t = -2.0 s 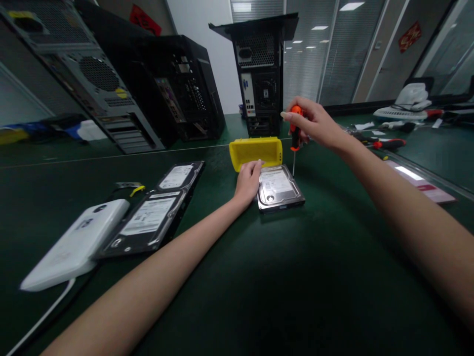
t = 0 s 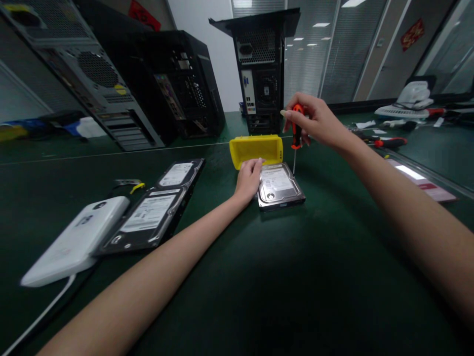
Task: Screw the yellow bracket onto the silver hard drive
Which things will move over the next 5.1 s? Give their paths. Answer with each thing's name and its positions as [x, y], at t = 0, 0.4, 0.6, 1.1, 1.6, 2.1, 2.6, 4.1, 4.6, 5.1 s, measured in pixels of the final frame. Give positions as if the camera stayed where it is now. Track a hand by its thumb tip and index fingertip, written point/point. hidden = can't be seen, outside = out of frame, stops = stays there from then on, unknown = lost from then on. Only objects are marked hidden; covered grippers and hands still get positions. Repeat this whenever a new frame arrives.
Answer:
right hand: [284, 115]/[284, 117] [284, 114]/[287, 119] [292, 105]/[284, 117] [289, 111]/[282, 114] [287, 115]/[290, 119] [286, 115]/[288, 117] [287, 115]/[286, 116] [289, 114]/[290, 119] [299, 101]/[292, 121] [297, 104]/[290, 119]

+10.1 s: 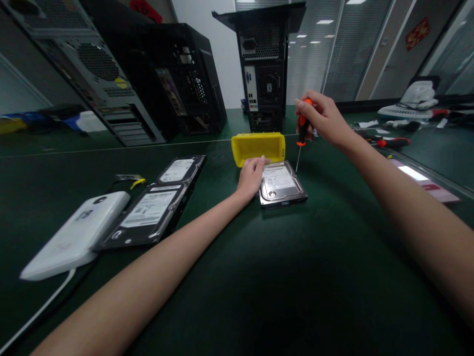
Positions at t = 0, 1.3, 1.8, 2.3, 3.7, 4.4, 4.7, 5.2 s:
right hand: [299, 104]/[293, 114] [306, 99]/[292, 114] [298, 103]/[292, 116] [298, 108]/[289, 109] [296, 109]/[288, 115] [293, 109]/[288, 114] [292, 111]/[283, 105] [295, 108]/[286, 112]

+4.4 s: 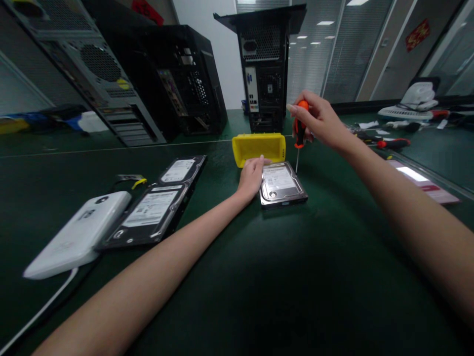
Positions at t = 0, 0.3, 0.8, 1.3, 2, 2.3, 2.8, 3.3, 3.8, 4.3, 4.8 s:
left hand: [263, 156]/[271, 163] [263, 156]/[271, 163] [263, 156]/[271, 164] [263, 156]/[271, 163] [263, 156]/[271, 164] [263, 156]/[271, 164] [263, 156]/[271, 164] [264, 157]/[271, 164] [264, 159]/[271, 164] [264, 159]/[271, 164] [269, 162]/[271, 163]
right hand: [293, 110]/[289, 115] [292, 113]/[284, 106] [296, 109]/[286, 113] [295, 107]/[287, 115] [294, 111]/[290, 115] [292, 112]/[290, 116] [294, 109]/[289, 115] [293, 110]/[287, 115] [292, 112]/[287, 115] [289, 115]/[282, 111] [290, 113]/[284, 115]

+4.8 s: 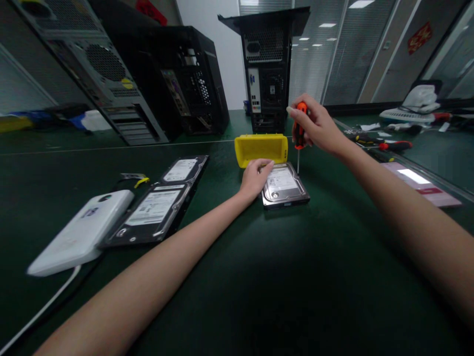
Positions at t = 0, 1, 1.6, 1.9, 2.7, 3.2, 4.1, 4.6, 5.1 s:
orange and black screwdriver: [300, 136] [301, 136] [306, 138] [304, 138] [303, 137] [302, 138] [323, 140] [342, 187] [342, 192]
left hand: [272, 163]/[273, 163] [280, 170]/[278, 167] [279, 172]/[277, 169] [280, 173]/[278, 169] [279, 173]/[278, 169] [282, 176]/[277, 165] [250, 158]/[256, 154] [254, 155]/[258, 155] [254, 156]/[254, 157]
right hand: [294, 114]/[287, 115] [303, 105]/[289, 115] [302, 108]/[299, 117] [302, 109]/[297, 119] [298, 117]/[291, 116] [292, 120]/[293, 117] [329, 121]/[329, 119] [341, 160]/[333, 162] [335, 163]/[327, 167]

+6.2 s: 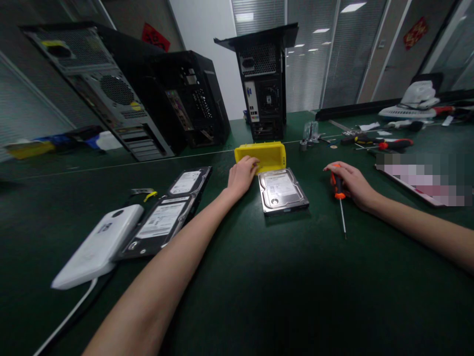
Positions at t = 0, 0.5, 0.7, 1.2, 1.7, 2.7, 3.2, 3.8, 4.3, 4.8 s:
left hand: [257, 167]/[260, 163] [257, 183]/[255, 174] [263, 186]/[261, 176] [261, 188]/[260, 182] [249, 208]/[252, 204] [253, 197]/[259, 193] [259, 191]/[266, 187] [258, 192]/[265, 188] [258, 194]/[265, 188] [257, 187]/[258, 187]

